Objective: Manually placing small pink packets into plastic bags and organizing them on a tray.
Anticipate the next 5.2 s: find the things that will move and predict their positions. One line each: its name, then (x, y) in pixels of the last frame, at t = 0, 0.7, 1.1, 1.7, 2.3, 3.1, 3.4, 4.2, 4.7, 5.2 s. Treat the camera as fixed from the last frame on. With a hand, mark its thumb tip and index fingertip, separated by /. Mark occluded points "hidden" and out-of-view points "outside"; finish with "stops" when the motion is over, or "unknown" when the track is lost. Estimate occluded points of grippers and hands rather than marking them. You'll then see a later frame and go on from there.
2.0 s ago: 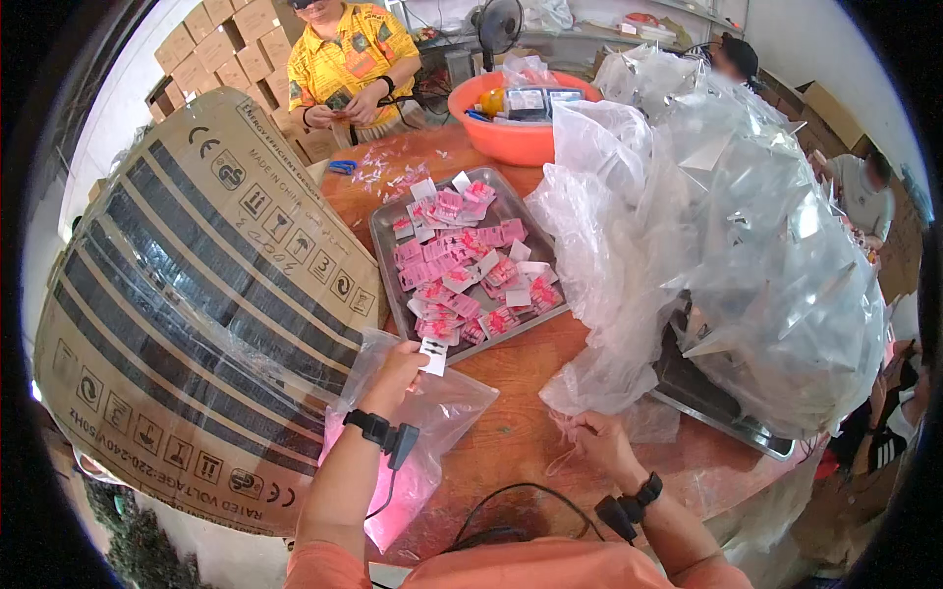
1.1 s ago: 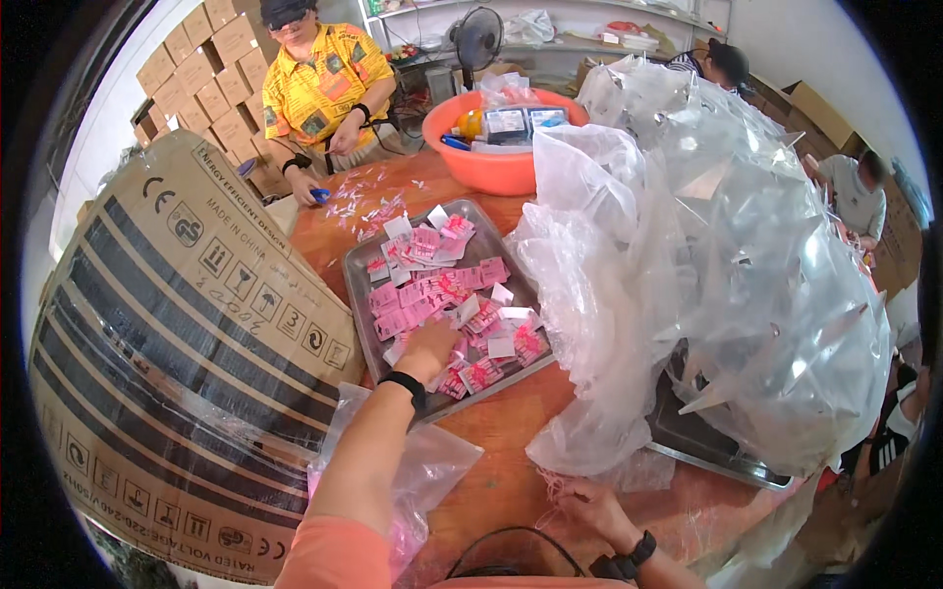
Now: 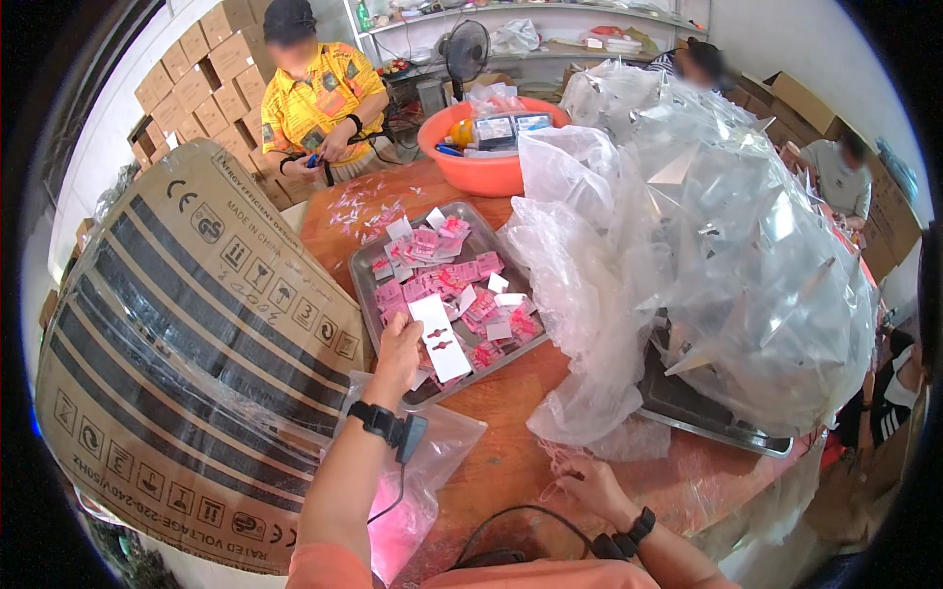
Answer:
pink and white folding header card: hidden (475, 414) (468, 447) (445, 478) (452, 479) (484, 478) (478, 482) (495, 487) (507, 499) (513, 511)
flat white slotted header card: (439, 337) (500, 435) (497, 454) (505, 453) stops
thin pink string loop: (556, 482) (536, 488) (530, 508) (537, 484) (532, 490) (526, 485) (504, 495) (527, 470) (539, 504) (542, 502)
left hand: (420, 321)/(417, 325) (471, 422)/(479, 420) (481, 449)/(485, 431) (442, 456)/(432, 443) (454, 461)/(443, 444) (491, 463)/(483, 448) (490, 472)/(490, 465) (509, 476)/(502, 455) (502, 503)/(514, 477) (523, 501)/(524, 487)
right hand: (560, 480)/(561, 473) (529, 473)/(531, 480) (526, 495)/(527, 504) (535, 478)/(537, 483) (541, 491)/(532, 473) (526, 491)/(527, 462) (518, 512)/(509, 488) (550, 486)/(539, 482) (544, 481)/(539, 477) (539, 475)/(537, 478)

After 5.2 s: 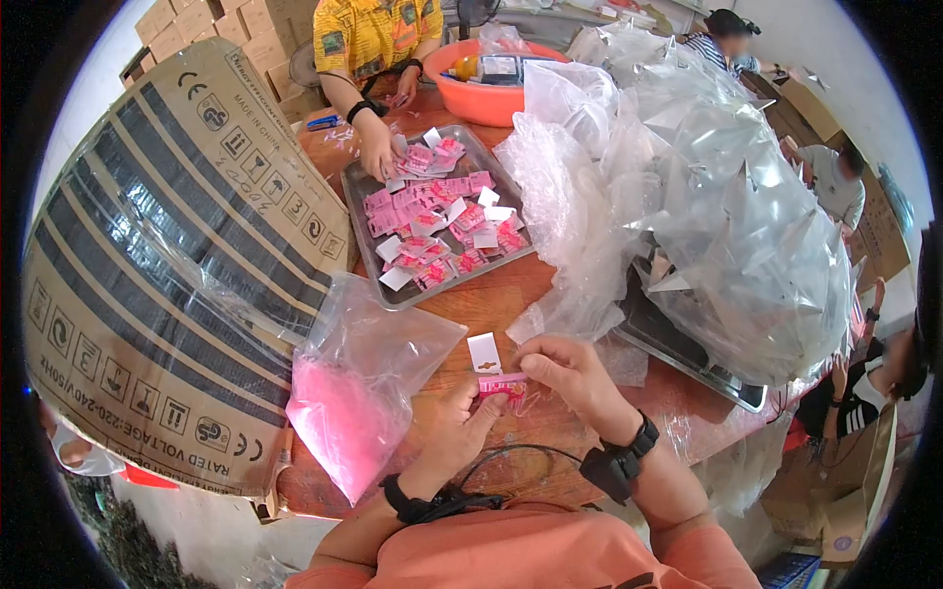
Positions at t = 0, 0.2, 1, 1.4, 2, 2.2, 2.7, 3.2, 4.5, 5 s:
pink and white folding header card: (502, 387) (503, 390) (507, 384) (498, 369) (373, 203) (369, 205) (355, 182) (382, 116) hidden hidden
pink printed folded header card: hidden hidden hidden hidden hidden hidden (410, 268) (410, 257) (469, 361) (500, 405)
thin pink string loop: hidden hidden hidden hidden hidden hidden hidden hidden (537, 367) (532, 388)
left hand: (507, 396)/(506, 384) (508, 398)/(502, 380) (501, 390)/(495, 379) (486, 372)/(486, 373) (367, 204)/(369, 208) (366, 202)/(366, 205) (347, 192)/(350, 194) (428, 285)/(425, 262) (468, 365)/(458, 334) (486, 404)/(488, 373)
right hand: (526, 362)/(523, 368) (516, 366)/(517, 374) (517, 380)/(517, 374) (511, 366)/(508, 354) (548, 388)/(545, 385) (556, 400)/(552, 396) (552, 406)/(550, 399) (554, 427)/(553, 419) (544, 372)/(544, 375) (531, 375)/(531, 386)

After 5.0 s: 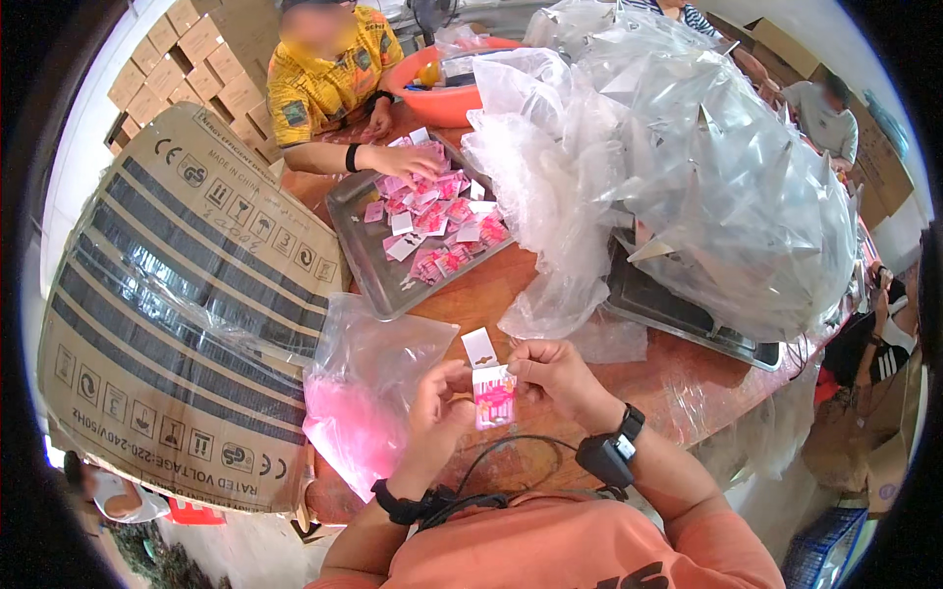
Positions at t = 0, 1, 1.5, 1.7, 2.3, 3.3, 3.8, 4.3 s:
pink printed folded header card: (492, 396) (483, 402) (471, 395) (464, 390) (478, 388) (489, 407) (491, 397) (482, 399)
thin pink string loop: (514, 375) (517, 402) (497, 402) (491, 409) (502, 391) (504, 397) (504, 398) (500, 405)
left hand: (466, 397)/(469, 367) (489, 398)/(472, 364) (476, 387)/(452, 358) (466, 382)/(441, 358) (502, 395)/(463, 355) (499, 423)/(497, 376) (481, 404)/(493, 368) (453, 388)/(482, 368)
right hand: (511, 364)/(513, 374) (505, 374)/(507, 379) (497, 389)/(499, 395) (491, 395)/(493, 401) (500, 386)/(501, 389) (510, 388)/(512, 387) (505, 375)/(511, 372) (504, 384)/(506, 382)

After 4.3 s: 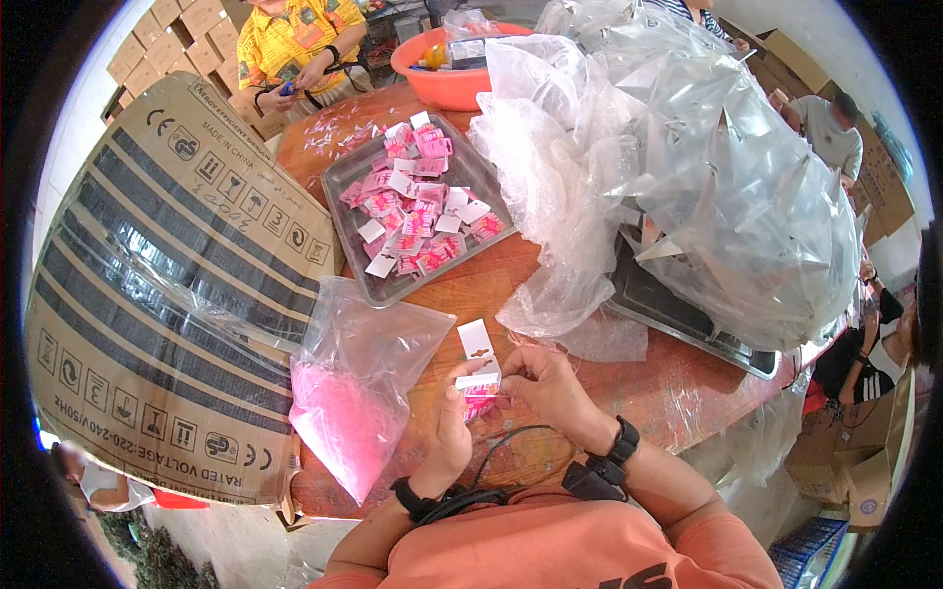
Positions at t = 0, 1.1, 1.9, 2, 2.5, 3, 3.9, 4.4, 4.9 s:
pink printed folded header card: (479, 395) (483, 392) (480, 396) (479, 396) (479, 400) (489, 388) (459, 330) (356, 192) (345, 159)
left hand: (452, 385)/(482, 364) (482, 389)/(487, 384) (465, 371)/(479, 373) (458, 366)/(480, 371) (464, 383)/(486, 380) (478, 383)/(493, 382) (456, 310)/(457, 316) (348, 179)/(348, 178) (336, 148)/(337, 151)
right hand: (503, 381)/(506, 378) (497, 385)/(501, 385) (505, 392)/(507, 388) (502, 398)/(502, 393) (498, 393)/(506, 391) (501, 383)/(505, 379) (467, 314)/(470, 320) (503, 328)/(502, 336) (564, 391)/(563, 384)

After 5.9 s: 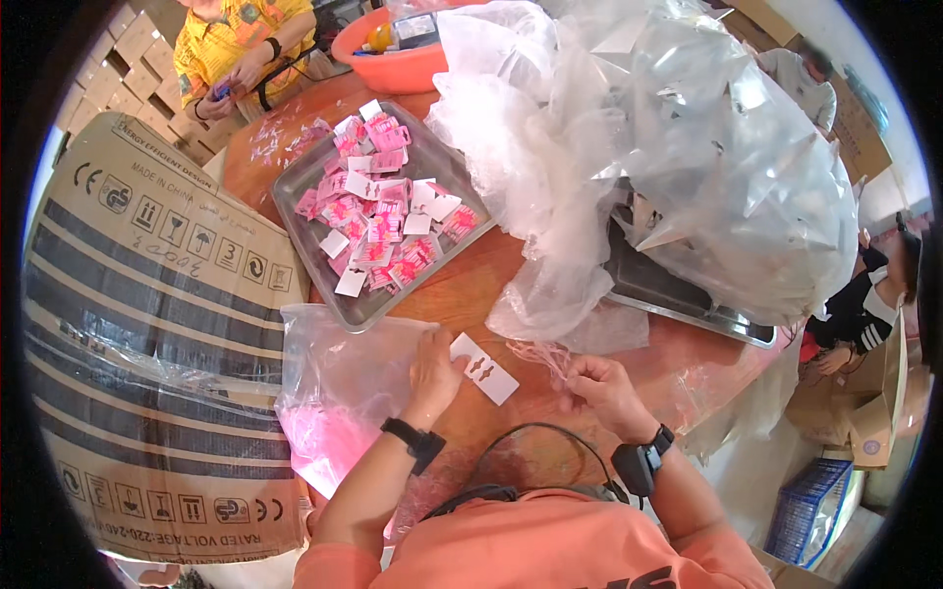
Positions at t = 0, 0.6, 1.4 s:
flat white slotted header card: (482, 368) (487, 400) (495, 407)
thin pink string loop: (560, 374) (563, 396) (565, 401)
left hand: (463, 358)/(449, 340) (449, 404)/(444, 403) (458, 411)/(454, 410)
right hand: (564, 380)/(566, 385) (580, 406)/(580, 401) (579, 408)/(578, 403)

